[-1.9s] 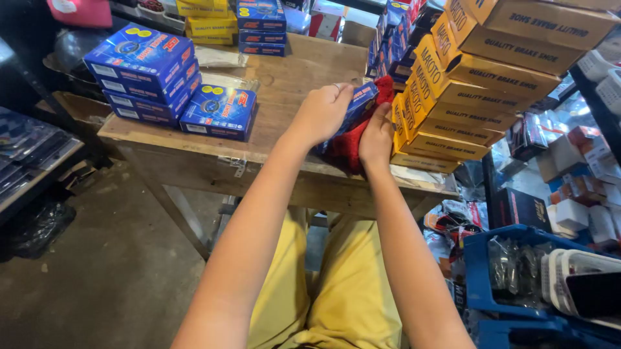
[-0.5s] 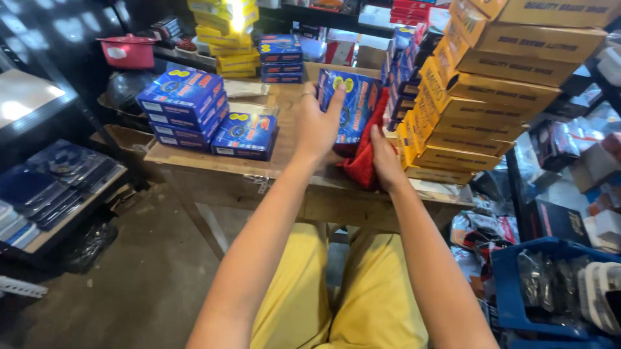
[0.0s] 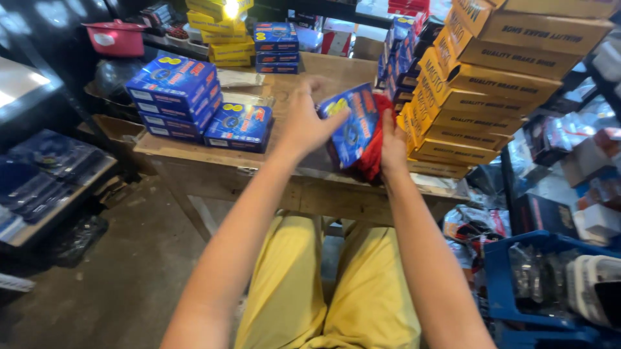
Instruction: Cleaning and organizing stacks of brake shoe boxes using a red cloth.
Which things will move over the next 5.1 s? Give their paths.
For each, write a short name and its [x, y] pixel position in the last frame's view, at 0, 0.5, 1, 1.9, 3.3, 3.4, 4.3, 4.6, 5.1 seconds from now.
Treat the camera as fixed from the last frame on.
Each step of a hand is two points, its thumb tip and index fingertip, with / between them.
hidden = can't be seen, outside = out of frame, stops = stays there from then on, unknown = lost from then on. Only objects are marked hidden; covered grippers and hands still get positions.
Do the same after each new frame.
red cloth: [375, 145] [358, 129] [371, 126] [380, 145] [372, 136] [370, 137] [359, 157] [362, 156] [359, 147]
blue brake shoe box: [351, 124] [339, 111] [354, 114] [354, 113] [343, 125] [344, 127] [351, 99] [340, 111] [340, 121]
left hand: [349, 114]/[321, 85] [341, 115]/[333, 93] [351, 112]/[349, 81] [342, 109]/[329, 108] [369, 144]/[315, 98] [365, 147]/[317, 99] [329, 84]/[330, 81] [365, 133]/[302, 79] [344, 121]/[332, 105]
right hand: [381, 105]/[370, 112] [347, 137]/[352, 115] [372, 112]/[382, 110] [378, 97]/[372, 109] [358, 126]/[356, 125] [357, 130]/[355, 127] [369, 123]/[359, 118] [349, 144]/[351, 133] [367, 132]/[356, 145]

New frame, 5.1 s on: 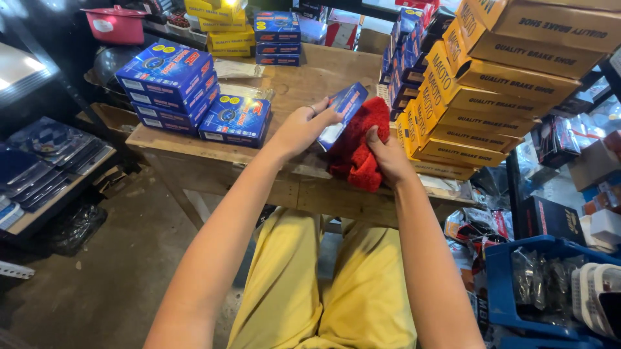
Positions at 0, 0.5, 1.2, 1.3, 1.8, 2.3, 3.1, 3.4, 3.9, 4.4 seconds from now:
blue brake shoe box: [342, 116] [343, 116] [243, 112] [243, 111] [239, 109] [240, 107] [232, 105] stops
blue brake shoe box: [277, 23] [277, 23] [277, 23] [277, 23] [277, 23] [277, 23] [277, 23] [277, 23] [278, 23] [298, 35]
blue brake shoe box: [278, 47] [278, 47] [278, 47] [278, 47] [278, 47] [278, 47] [278, 47] [284, 42] [293, 34] [311, 48]
left hand: [346, 117]/[334, 100] [356, 151]/[331, 96] [239, 142]/[255, 111] [236, 140]/[251, 112] [251, 136]/[237, 112] [257, 131]/[241, 109] [323, 65]/[308, 56] [304, 48]/outside [305, 53]/[268, 20] [318, 68]/[287, 31]
right hand: [371, 128]/[359, 141] [362, 123]/[353, 144] [367, 125]/[357, 144] [365, 125]/[354, 143] [368, 120]/[359, 119] [366, 117]/[367, 119] [357, 122]/[361, 130] [352, 140]/[347, 147] [342, 142]/[344, 153] [346, 138]/[347, 149]

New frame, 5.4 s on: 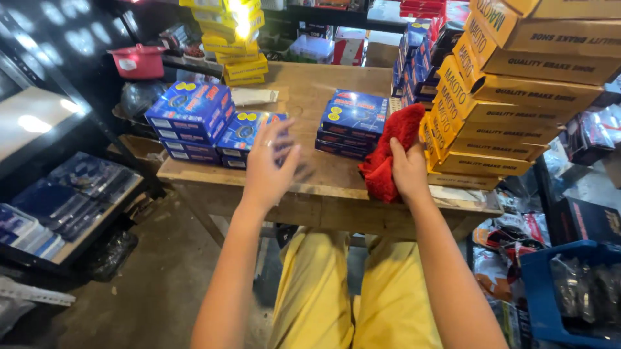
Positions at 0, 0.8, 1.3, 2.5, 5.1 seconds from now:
red cloth: [390, 152] [394, 147] [380, 141] [406, 184] [397, 174]
blue brake shoe box: [355, 112] [355, 112] [353, 109] [338, 175] [338, 175]
left hand: [296, 148]/[292, 119] [258, 254]/[262, 257] unknown
right hand: [395, 139]/[395, 133] [390, 140]/[397, 133] [369, 157]/[375, 111] [403, 179]/[399, 171] [358, 159]/[363, 149]

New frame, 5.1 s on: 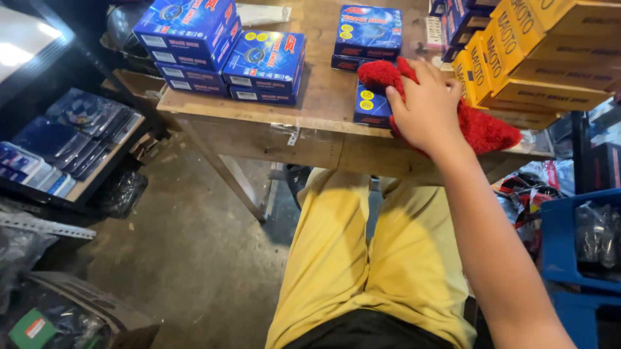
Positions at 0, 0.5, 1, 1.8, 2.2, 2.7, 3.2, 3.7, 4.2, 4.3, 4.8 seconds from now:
red cloth: [437, 109] [447, 107] [445, 117] [439, 136] [432, 126] [434, 120] [430, 122] [431, 130] [427, 125] [424, 124] [414, 122]
blue brake shoe box: [376, 102] [376, 102] [400, 84] [398, 81] [396, 87] [390, 92] [396, 90] [394, 87] [387, 97] stops
right hand: [391, 89]/[397, 77] [418, 77]/[410, 66] [406, 104]/[407, 99] [403, 109]/[401, 100] [396, 105]/[384, 100] [389, 102]/[383, 96] [413, 87]/[410, 85] [410, 110]/[407, 105] [387, 92]/[390, 91] [393, 76]/[401, 76] [385, 88]/[390, 87]

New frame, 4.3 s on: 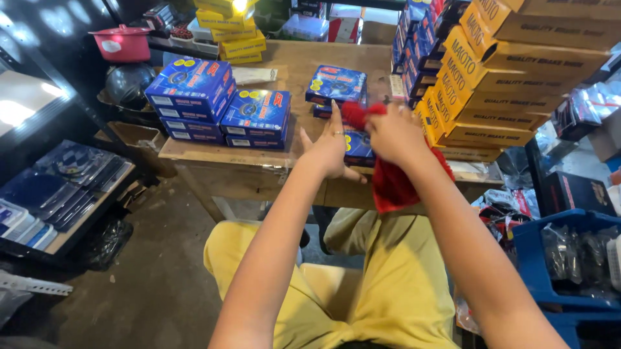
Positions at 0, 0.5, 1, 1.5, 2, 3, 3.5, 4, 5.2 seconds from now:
red cloth: [396, 165] [387, 164] [396, 174] [395, 182] [392, 190] [387, 169] [375, 165] [382, 171] [411, 189]
blue brake shoe box: [361, 143] [358, 143] [367, 140] [367, 135] [367, 137] [357, 142] [353, 142] [351, 144] [377, 153]
left hand: [361, 183]/[332, 103] [359, 183]/[331, 107] [372, 179]/[333, 107] [367, 162]/[335, 116] [369, 164]/[334, 115] [363, 164]/[331, 117] [363, 163]/[333, 118] [370, 169]/[337, 120] [385, 176]/[391, 144]
right hand: [365, 126]/[372, 126] [360, 136]/[363, 135] [384, 145]/[384, 141] [374, 154]/[374, 149] [385, 153]/[383, 150] [363, 129]/[369, 131] [351, 131]/[353, 127] [347, 136]/[350, 132] [419, 151]/[422, 159]

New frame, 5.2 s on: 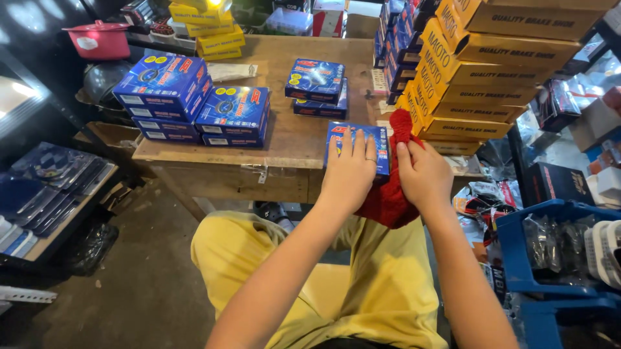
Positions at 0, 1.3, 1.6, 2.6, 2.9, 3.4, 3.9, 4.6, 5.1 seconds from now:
red cloth: [391, 184] [387, 145] [375, 160] [374, 168] [374, 170] [377, 169] [388, 148] [379, 145] [376, 146]
blue brake shoe box: [357, 148] [358, 133] [358, 124] [370, 115] [370, 114] [368, 130] [378, 132] [357, 129] [362, 112]
left hand: [366, 172]/[370, 139] [360, 155]/[352, 116] [363, 154]/[350, 116] [368, 126]/[353, 113] [364, 131]/[352, 113] [371, 139]/[359, 115] [365, 157]/[369, 120] [364, 139]/[361, 111] [370, 118]/[358, 105]
right hand: [398, 145]/[402, 154] [361, 90]/[360, 90] [373, 107]/[365, 110] [386, 108]/[368, 109] [381, 112]/[364, 110] [388, 117]/[375, 118] [403, 96]/[391, 86] [378, 101]/[376, 96] [380, 121]/[388, 108]

